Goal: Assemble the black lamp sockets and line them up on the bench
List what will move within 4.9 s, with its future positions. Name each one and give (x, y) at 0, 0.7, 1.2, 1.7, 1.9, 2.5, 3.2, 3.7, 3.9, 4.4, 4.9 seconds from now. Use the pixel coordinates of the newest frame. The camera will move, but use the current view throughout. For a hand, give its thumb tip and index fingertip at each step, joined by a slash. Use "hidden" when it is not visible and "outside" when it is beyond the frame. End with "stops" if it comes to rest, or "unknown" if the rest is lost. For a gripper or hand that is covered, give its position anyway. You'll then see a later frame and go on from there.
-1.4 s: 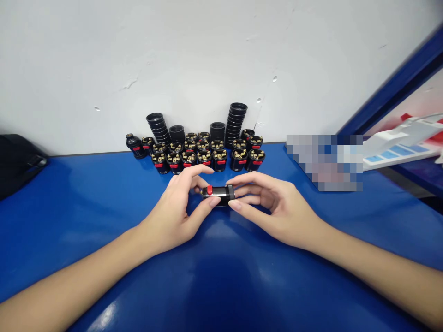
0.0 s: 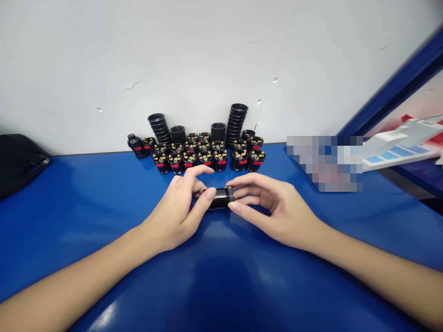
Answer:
left hand: (211, 190)/(213, 173) (218, 198)/(217, 174) (218, 206)/(217, 180) (216, 196)/(218, 180) (219, 203)/(217, 177) (222, 208)/(222, 178) (223, 214)/(223, 181) (218, 204)/(220, 177) (217, 212)/(219, 177) (216, 198)/(221, 176) (220, 214)/(222, 180)
right hand: (229, 207)/(229, 190) (228, 208)/(228, 191) (229, 205)/(230, 191) (228, 212)/(229, 194) (227, 212)/(230, 194) (228, 214)/(229, 194) (229, 209)/(230, 193) (228, 212)/(230, 194) (228, 208)/(230, 192) (227, 217)/(229, 196) (229, 211)/(231, 194)

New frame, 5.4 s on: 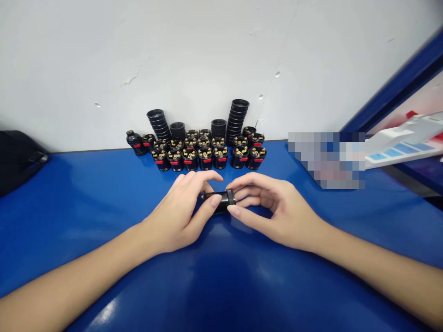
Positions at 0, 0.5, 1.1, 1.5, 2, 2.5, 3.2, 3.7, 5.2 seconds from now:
black lamp socket with red switch: (222, 200) (220, 198) (220, 198) (222, 198) (221, 195) (224, 199) (225, 200) (226, 201) (230, 189)
black domed socket cap: (155, 114) (155, 114) (155, 114) (155, 114) (155, 114) (155, 114) (155, 114) (155, 113) (206, 193)
left hand: (217, 198)/(223, 182) (222, 208)/(224, 180) (221, 208)/(220, 177) (215, 194)/(220, 175) (219, 206)/(215, 180) (220, 205)/(213, 202) (220, 203)/(224, 182) (155, 121)/(155, 112) (209, 204)/(209, 185)
right hand: (228, 211)/(228, 193) (229, 207)/(231, 191) (229, 206)/(231, 190) (228, 208)/(230, 191) (231, 201)/(232, 188) (233, 200)/(234, 193) (227, 211)/(223, 198) (227, 213)/(222, 204) (232, 200)/(221, 180)

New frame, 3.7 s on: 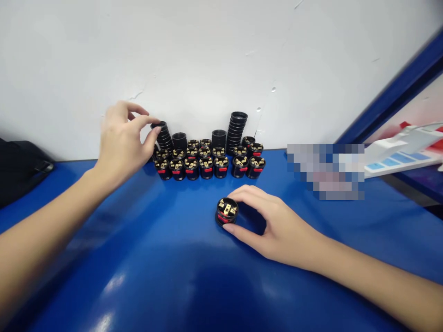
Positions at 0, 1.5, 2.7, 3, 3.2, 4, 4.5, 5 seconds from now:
black lamp socket with red switch: (226, 211) (231, 199) (227, 207) (227, 207) (226, 208) (221, 206) stops
black domed socket cap: (159, 125) (207, 203) (208, 204) (207, 207) (209, 205) (205, 204) stops
left hand: (158, 132)/(158, 124) (210, 214)/(210, 195) (215, 212)/(214, 194) (217, 223)/(218, 193) (212, 206)/(213, 180) (208, 200)/(210, 184) (217, 218)/(207, 179) (213, 214)/(200, 188)
right hand: (228, 223)/(222, 214) (233, 210)/(222, 190) (233, 216)/(224, 200) (231, 214)/(225, 197) (230, 216)/(228, 200) (228, 223)/(226, 199) (229, 215)/(228, 196) (230, 217)/(228, 197)

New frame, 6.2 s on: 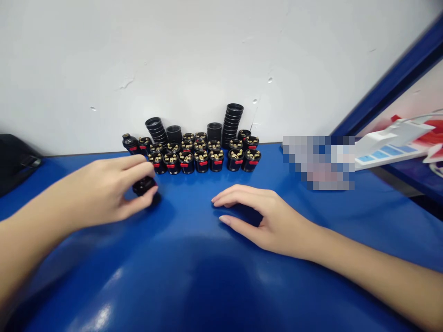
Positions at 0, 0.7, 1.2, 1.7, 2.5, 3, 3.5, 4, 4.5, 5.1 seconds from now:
black lamp socket with red switch: (147, 189) (130, 161) (131, 160) hidden hidden (127, 159) stops
black domed socket cap: (141, 184) (121, 152) (123, 152) hidden hidden (119, 150) stops
black lamp socket with red switch: (145, 145) (145, 145) (145, 145) (145, 146) (142, 176) (209, 200) stops
black threaded ring: (174, 129) (174, 129) (174, 129) (174, 129) (174, 129) (174, 129) (174, 129) (174, 129) (225, 170) (226, 188)
left hand: (150, 186)/(149, 181) (126, 155)/(124, 147) (129, 156)/(129, 144) (143, 160)/(148, 146) (147, 172)/(148, 168) (181, 199)/(186, 176) (169, 140)/(172, 137) (177, 129)/(173, 133) (209, 173)/(218, 174) (218, 208)/(213, 178)
right hand: (224, 218)/(216, 211) (224, 218)/(216, 211) (224, 218)/(216, 212) (224, 218)/(216, 212) (223, 217)/(216, 212) (223, 217)/(213, 188) (221, 220)/(211, 190) (221, 222)/(212, 191) (226, 205)/(227, 170) (227, 203)/(224, 201)

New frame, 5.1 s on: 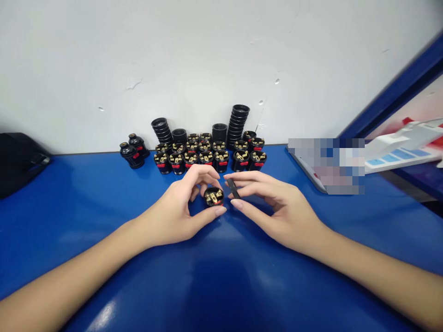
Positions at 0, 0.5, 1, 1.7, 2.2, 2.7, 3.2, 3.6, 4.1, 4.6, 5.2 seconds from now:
black lamp socket with red switch: (214, 197) (221, 187) (223, 197) (221, 197) (220, 192) (221, 193) stops
black threaded ring: (233, 189) (236, 192) (238, 201) (236, 193) (237, 191) (237, 191) (236, 194) stops
left hand: (224, 209)/(220, 179) (227, 192)/(224, 178) (229, 182)/(221, 205) (217, 202)/(227, 192) (227, 203)/(220, 167) (217, 202)/(219, 176) (220, 200)/(220, 170) (228, 211)/(221, 171) (222, 208)/(222, 180) (221, 202)/(222, 173) (223, 203)/(222, 176)
right hand: (234, 204)/(231, 202) (233, 205)/(236, 185) (238, 208)/(237, 199) (232, 202)/(233, 186) (232, 201)/(232, 183) (234, 198)/(232, 185) (231, 205)/(231, 187) stops

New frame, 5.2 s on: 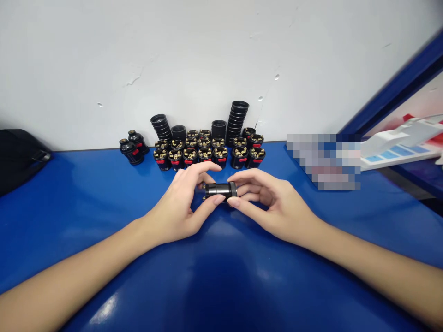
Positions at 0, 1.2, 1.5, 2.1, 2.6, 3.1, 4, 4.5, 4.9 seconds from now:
left hand: (221, 198)/(221, 171) (219, 197)/(223, 172) (228, 211)/(225, 170) (222, 202)/(228, 174) (221, 201)/(225, 174) (219, 199)/(222, 172) (221, 203)/(219, 177) (221, 192)/(217, 171) (221, 201)/(210, 175)

